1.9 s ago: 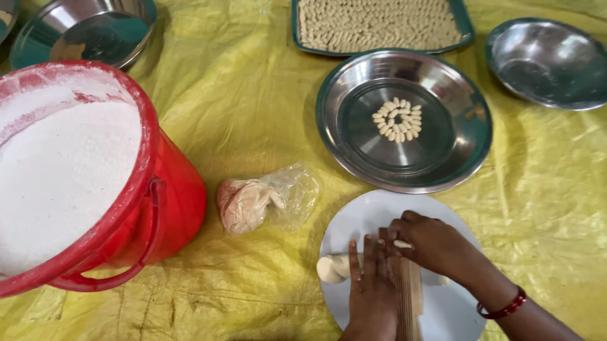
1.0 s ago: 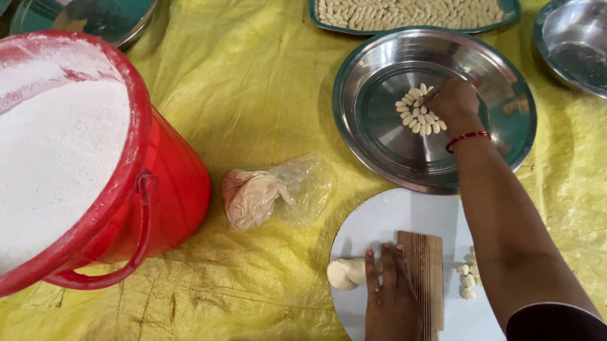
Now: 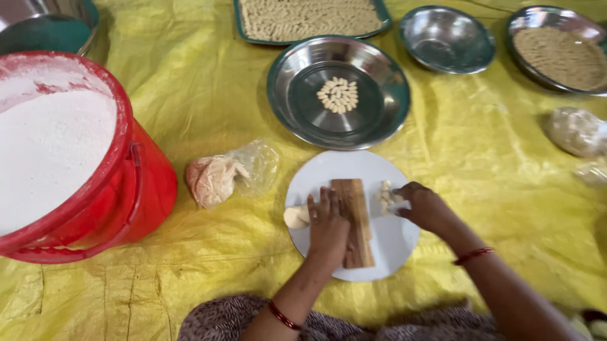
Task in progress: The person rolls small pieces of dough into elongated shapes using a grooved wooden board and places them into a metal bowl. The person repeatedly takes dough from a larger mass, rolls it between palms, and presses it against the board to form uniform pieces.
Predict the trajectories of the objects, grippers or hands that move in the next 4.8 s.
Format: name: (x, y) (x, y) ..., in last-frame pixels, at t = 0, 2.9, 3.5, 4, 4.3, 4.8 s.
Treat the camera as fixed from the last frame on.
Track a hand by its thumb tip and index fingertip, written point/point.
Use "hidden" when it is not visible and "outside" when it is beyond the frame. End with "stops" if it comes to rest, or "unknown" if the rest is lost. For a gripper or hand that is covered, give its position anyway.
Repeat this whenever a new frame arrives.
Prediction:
small dough piece: (396, 197) hidden (339, 207) hidden hidden hidden
right hand: (399, 210)/(395, 193) (381, 220)/(384, 220) (339, 213)/(336, 202) (318, 231)/(314, 204) (327, 228)/(319, 203) (325, 229)/(316, 209)

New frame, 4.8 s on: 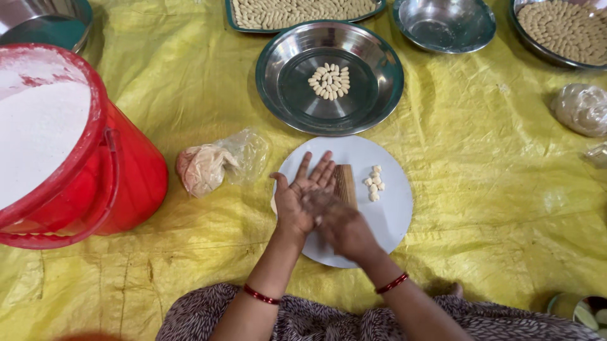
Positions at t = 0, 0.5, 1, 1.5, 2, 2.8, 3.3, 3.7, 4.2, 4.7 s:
small dough piece: hidden hidden hidden hidden (317, 196) hidden hidden (319, 216) (351, 189) (340, 200)
left hand: (281, 176)/(320, 160) (287, 175)/(328, 162) (281, 180)/(321, 163) (288, 180)/(332, 167) (278, 177)/(319, 159) (378, 220)/(365, 180) (313, 194)/(350, 208) (288, 175)/(337, 161) (342, 189)/(330, 167) (339, 229)/(328, 164)
right hand: (316, 216)/(307, 197) (314, 220)/(308, 194) (319, 219)/(310, 200) (321, 221)/(311, 199) (324, 216)/(316, 196) (319, 225)/(323, 172) (299, 253)/(289, 199) (329, 218)/(326, 198) (348, 194)/(351, 182) (342, 203)/(341, 199)

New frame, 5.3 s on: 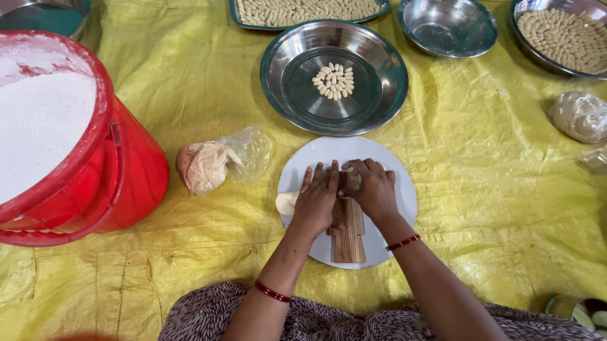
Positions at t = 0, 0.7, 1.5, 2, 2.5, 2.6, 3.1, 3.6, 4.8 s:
small dough piece: (348, 181) (353, 159) stops
left hand: (339, 219)/(335, 159) (341, 232)/(331, 164) (308, 170)/(332, 160) (308, 178)/(335, 157) (337, 183)/(350, 171) (314, 178)/(335, 158) (324, 182)/(341, 163) (312, 174)/(330, 191) (345, 185)/(325, 158)
right hand: (342, 195)/(348, 168) (363, 156)/(367, 142) (299, 212)/(289, 173) (292, 223)/(301, 159) (299, 213)/(311, 151) (295, 219)/(301, 158) (287, 214)/(304, 153) (285, 230)/(285, 176) (346, 181)/(348, 176)

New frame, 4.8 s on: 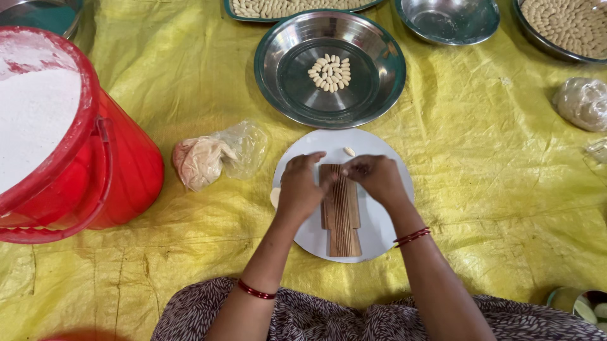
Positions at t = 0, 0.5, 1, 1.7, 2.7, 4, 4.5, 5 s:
small dough piece: (345, 172) (342, 169) (338, 165) (340, 151) stops
small dough piece: hidden hidden hidden (377, 170) (311, 173) hidden hidden hidden
left hand: (343, 179)/(323, 152) (340, 216)/(325, 155) (343, 215)/(317, 151) (341, 204)/(325, 145) (292, 151)/(320, 137) (291, 169)/(321, 144) (307, 168)/(339, 160) (296, 165)/(330, 173)
right hand: (344, 174)/(346, 169) (336, 188)/(341, 168) (337, 163)/(346, 141) (379, 176)/(381, 169) (319, 184)/(305, 160) (277, 209)/(285, 147) (270, 198)/(291, 139) (265, 216)/(269, 158)

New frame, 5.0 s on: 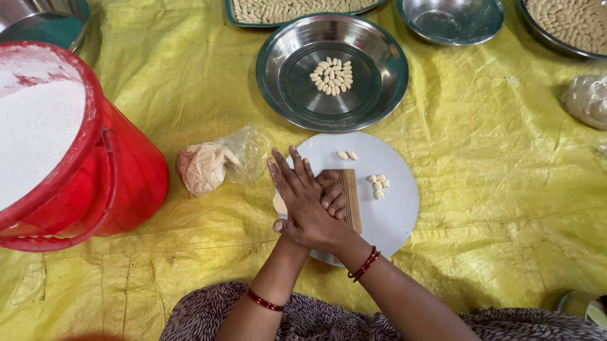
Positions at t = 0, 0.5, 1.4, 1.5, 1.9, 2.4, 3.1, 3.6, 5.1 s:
small dough piece: hidden (305, 203) (330, 192) (332, 191) (342, 186) (340, 173) (343, 162) stops
small dough piece: hidden hidden hidden hidden hidden hidden (389, 182) (330, 190) hidden
left hand: (300, 169)/(333, 176) (274, 160)/(324, 149) (342, 221)/(331, 165) (340, 221)/(331, 163) (341, 222)/(323, 156) (343, 220)/(319, 153) (349, 204)/(331, 148) (323, 167)/(340, 165) (288, 177)/(325, 156)
right hand: (269, 222)/(271, 163) (318, 191)/(314, 174) (347, 196)/(349, 183) (343, 198)/(345, 177) (342, 184)/(345, 159) (345, 174)/(352, 154) (388, 190)/(395, 179) (335, 194)/(330, 184) (285, 217)/(295, 156)

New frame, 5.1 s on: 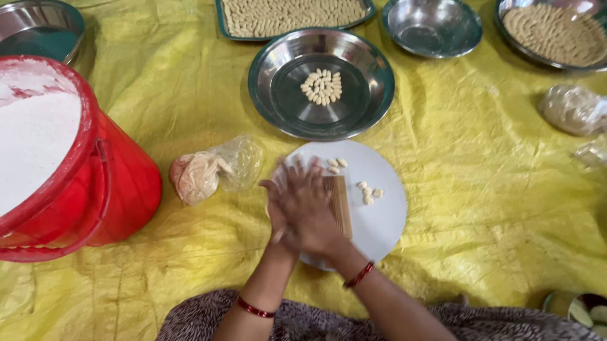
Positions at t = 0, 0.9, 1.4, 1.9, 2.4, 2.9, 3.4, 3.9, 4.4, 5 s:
small dough piece: hidden hidden (309, 218) (316, 196) (322, 181) (327, 191) (331, 201) (328, 178) stops
small dough piece: hidden hidden hidden hidden hidden hidden hidden hidden (368, 185) (355, 184)
left hand: (280, 185)/(316, 164) (302, 181)/(342, 165) (280, 172)/(319, 173) (332, 191)/(338, 188) (322, 189)/(301, 154) (331, 218)/(313, 166) (333, 220)/(315, 163) (333, 221)/(311, 161) (334, 222)/(312, 161) (310, 167)/(322, 155)
right hand: (278, 224)/(287, 164) (277, 212)/(288, 158) (314, 206)/(275, 164) (307, 193)/(305, 175) (326, 181)/(327, 175) (332, 206)/(336, 199) (330, 200)/(338, 178) (334, 173)/(345, 156) (370, 170)/(370, 160) (357, 191)/(359, 181)

